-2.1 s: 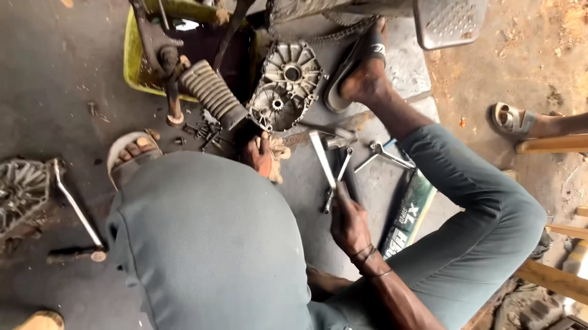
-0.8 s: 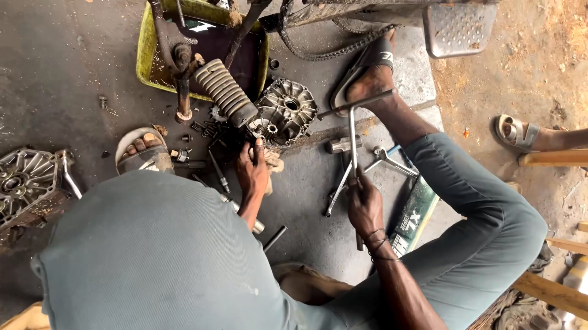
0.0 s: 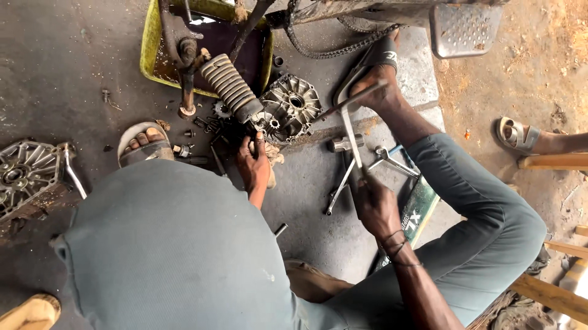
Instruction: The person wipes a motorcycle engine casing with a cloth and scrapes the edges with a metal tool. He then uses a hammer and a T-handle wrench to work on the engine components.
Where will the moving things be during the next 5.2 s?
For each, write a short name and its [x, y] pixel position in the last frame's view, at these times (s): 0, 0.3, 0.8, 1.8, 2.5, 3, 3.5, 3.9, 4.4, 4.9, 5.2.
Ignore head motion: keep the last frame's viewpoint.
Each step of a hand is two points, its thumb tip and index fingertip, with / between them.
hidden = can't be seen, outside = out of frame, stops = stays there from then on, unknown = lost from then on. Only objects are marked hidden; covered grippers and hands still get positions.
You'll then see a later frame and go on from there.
T-handle wrench: [356, 156] [351, 160] [354, 163] [365, 152] [372, 151] [358, 159] [358, 163] [371, 153] [358, 158] [376, 146] [355, 160]
right hand: [361, 184]/[361, 167] [359, 187]/[359, 169] [358, 192]/[358, 172] [364, 179]/[363, 169] [370, 183]/[366, 169] [362, 180]/[360, 169] [362, 186]/[360, 175] [367, 175]/[370, 157] [365, 181]/[366, 166] [370, 177]/[374, 159] [360, 185]/[359, 173]

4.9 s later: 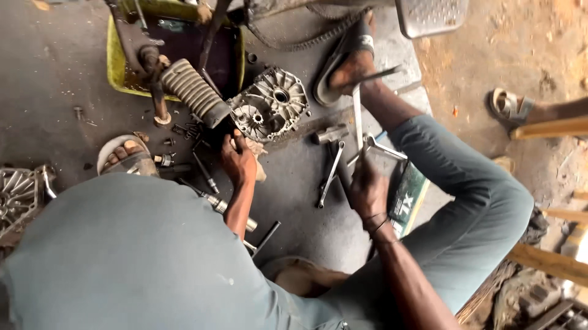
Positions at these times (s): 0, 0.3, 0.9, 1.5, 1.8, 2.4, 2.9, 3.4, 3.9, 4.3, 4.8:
T-handle wrench: [359, 138] [341, 154] [354, 140] [351, 140] [363, 134] [355, 145] [353, 142] [354, 143] [350, 143] [346, 142] [359, 136]
right hand: [356, 169]/[359, 150] [348, 178]/[345, 166] [354, 164]/[356, 149] [354, 163]/[350, 158] [359, 166]/[362, 147] [357, 164]/[355, 155] [354, 163]/[349, 155] [354, 158]/[352, 149] [352, 163]/[350, 152] [351, 168]/[352, 150] [357, 164]/[353, 151]

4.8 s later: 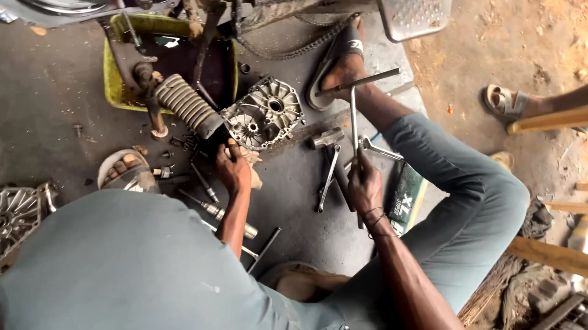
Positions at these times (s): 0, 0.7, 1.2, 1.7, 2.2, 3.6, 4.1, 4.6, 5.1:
T-handle wrench: [355, 138] [350, 140] [354, 137] [341, 144] [351, 136] [358, 132] [342, 144] [358, 135] [337, 146]
right hand: [354, 166]/[350, 153] [352, 162]/[348, 153] [355, 159]/[354, 145] [349, 159]/[347, 145] [352, 156]/[349, 144] [358, 153]/[354, 143] [350, 163]/[348, 146] [356, 160]/[355, 146] [342, 164]/[343, 153]

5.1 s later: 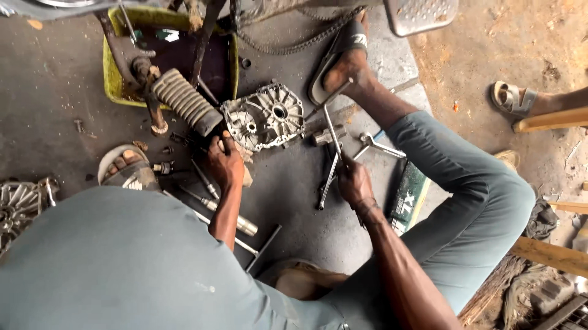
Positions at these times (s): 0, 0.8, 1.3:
T-handle wrench: [337, 147] [349, 151] [337, 156]
right hand: [341, 164]/[343, 153] [350, 173]/[351, 159] [342, 174]/[339, 161]

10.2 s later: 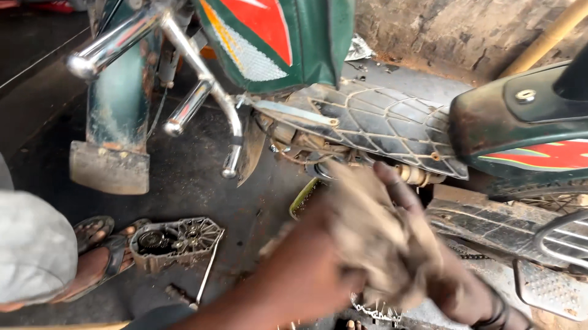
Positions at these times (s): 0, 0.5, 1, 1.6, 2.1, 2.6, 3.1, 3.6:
beige cloth rag: [377, 237] [361, 224] [325, 213] [378, 239] [354, 246] [352, 201] [411, 264] [363, 250]
left hand: [369, 258]/[366, 216] [375, 241]/[369, 240] [326, 226]/[335, 217] [371, 260]/[350, 261] [339, 248]/[330, 253] [331, 226]/[342, 211] [383, 268]/[399, 234] [353, 260]/[357, 244]
right hand: [462, 286]/[388, 172] [367, 321]/[369, 205] [367, 302]/[340, 240] [339, 288]/[362, 230] [350, 297]/[344, 276] [358, 288]/[344, 250] [373, 282]/[362, 254] [371, 288]/[355, 268]

